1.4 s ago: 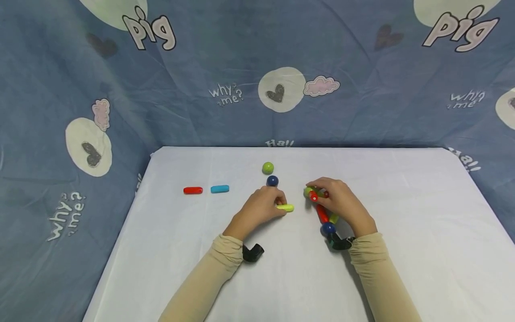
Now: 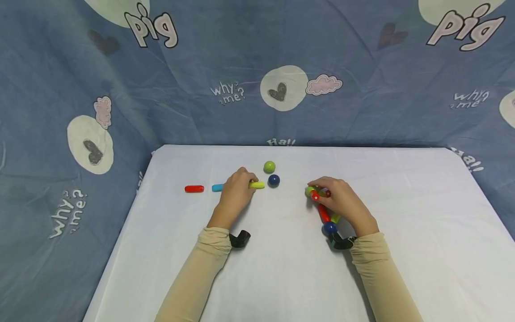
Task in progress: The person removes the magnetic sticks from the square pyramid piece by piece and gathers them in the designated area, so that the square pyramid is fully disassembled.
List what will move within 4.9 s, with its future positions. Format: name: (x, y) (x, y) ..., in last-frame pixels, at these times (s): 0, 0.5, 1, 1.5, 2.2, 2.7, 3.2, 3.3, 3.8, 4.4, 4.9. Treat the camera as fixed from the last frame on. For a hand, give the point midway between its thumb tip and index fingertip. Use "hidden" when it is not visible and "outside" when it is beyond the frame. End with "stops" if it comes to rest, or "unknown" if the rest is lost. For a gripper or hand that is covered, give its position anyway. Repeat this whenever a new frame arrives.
dark blue magnetic ball: (274, 181) (274, 181) (275, 179) (280, 171) stops
red magnetic stick: (315, 195) (315, 195) (315, 195) (315, 195) (314, 195) (313, 196) (307, 197) (305, 197) (297, 198) (288, 196) (287, 197)
green magnetic ball: (310, 191) (310, 192) (310, 191) (310, 192) (309, 191) (308, 192) (300, 198) stops
left hand: (249, 185) (252, 186) (268, 191) (265, 191) (252, 183) (255, 183) (297, 200) (301, 204) (288, 199) (282, 198) (279, 200)
right hand: (303, 192) (303, 192) (303, 192) (303, 192) (303, 192) (302, 192) (296, 196) stops

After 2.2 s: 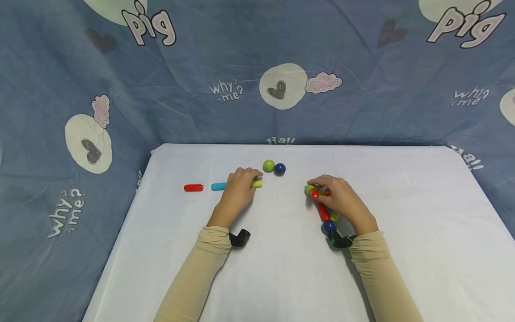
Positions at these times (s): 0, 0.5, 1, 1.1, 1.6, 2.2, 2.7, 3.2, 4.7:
red magnetic stick: (314, 193) (312, 194) (306, 195) (304, 195) (296, 196) (287, 195) (287, 196) (286, 198) (194, 205)
green magnetic ball: (309, 190) (308, 191) (300, 197) (300, 197) (302, 195) (302, 195) (301, 195) (301, 197) (306, 190)
left hand: (251, 182) (254, 181) (296, 199) (300, 203) (287, 198) (281, 197) (279, 199) (279, 199) (187, 207)
right hand: (303, 191) (302, 191) (295, 194) (295, 195) (292, 196) (292, 196) (292, 196) (291, 196) (299, 190)

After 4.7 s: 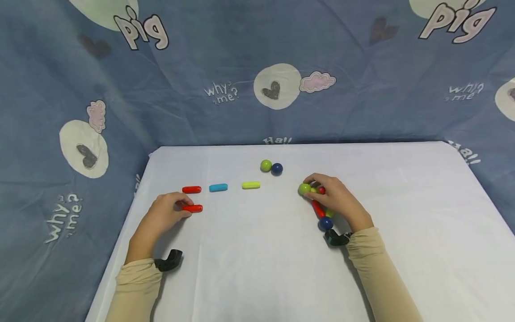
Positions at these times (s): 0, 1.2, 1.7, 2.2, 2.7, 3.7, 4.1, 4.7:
green magnetic ball: (304, 190) (304, 189) (303, 190) (303, 191) (300, 194) (297, 194) (294, 194) (290, 188)
left hand: (185, 210) (182, 209) (182, 205) (192, 198) (214, 202) (294, 194) (289, 193) (286, 188)

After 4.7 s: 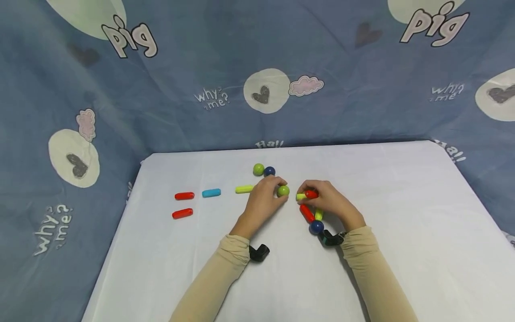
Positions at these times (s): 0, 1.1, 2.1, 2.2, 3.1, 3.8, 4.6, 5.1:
green magnetic ball: (283, 191) (284, 179) stops
red magnetic stick: (311, 194) (311, 194) (306, 195) (306, 195) (302, 194) (296, 189) (281, 189) (234, 208)
left hand: (279, 190) (280, 177) (298, 196) (297, 196) (296, 196) (290, 191) (273, 190) (226, 209)

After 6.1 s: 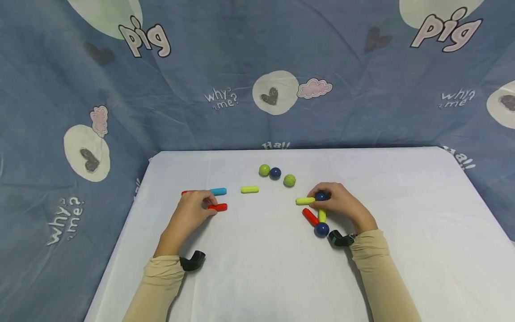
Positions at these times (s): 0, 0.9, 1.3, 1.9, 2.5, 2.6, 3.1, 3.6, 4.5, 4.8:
yellow-green magnetic stick: (305, 200) (305, 201) (298, 197) (292, 204) (291, 203) (292, 203) (291, 202) (291, 203) (279, 202) (273, 200)
dark blue magnetic ball: (321, 197) (321, 196) (314, 198) (308, 203) (308, 202) stops
left hand: (209, 209) (210, 210) (212, 209) (234, 213) (281, 202) (284, 202) (283, 202) (283, 205) (272, 203) (264, 203)

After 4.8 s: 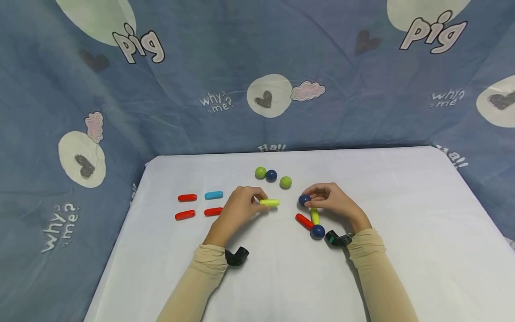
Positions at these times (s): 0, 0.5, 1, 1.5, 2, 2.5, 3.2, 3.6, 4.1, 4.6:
yellow-green magnetic stick: (270, 202) (249, 205) stops
dark blue magnetic ball: (304, 200) (304, 200) (304, 201) (304, 200) (304, 197) (306, 184) stops
left hand: (261, 205) (241, 207) (237, 209) (238, 209) (266, 221) (271, 228) stops
right hand: (297, 200) (297, 200) (297, 200) (297, 200) (296, 196) (297, 183) stops

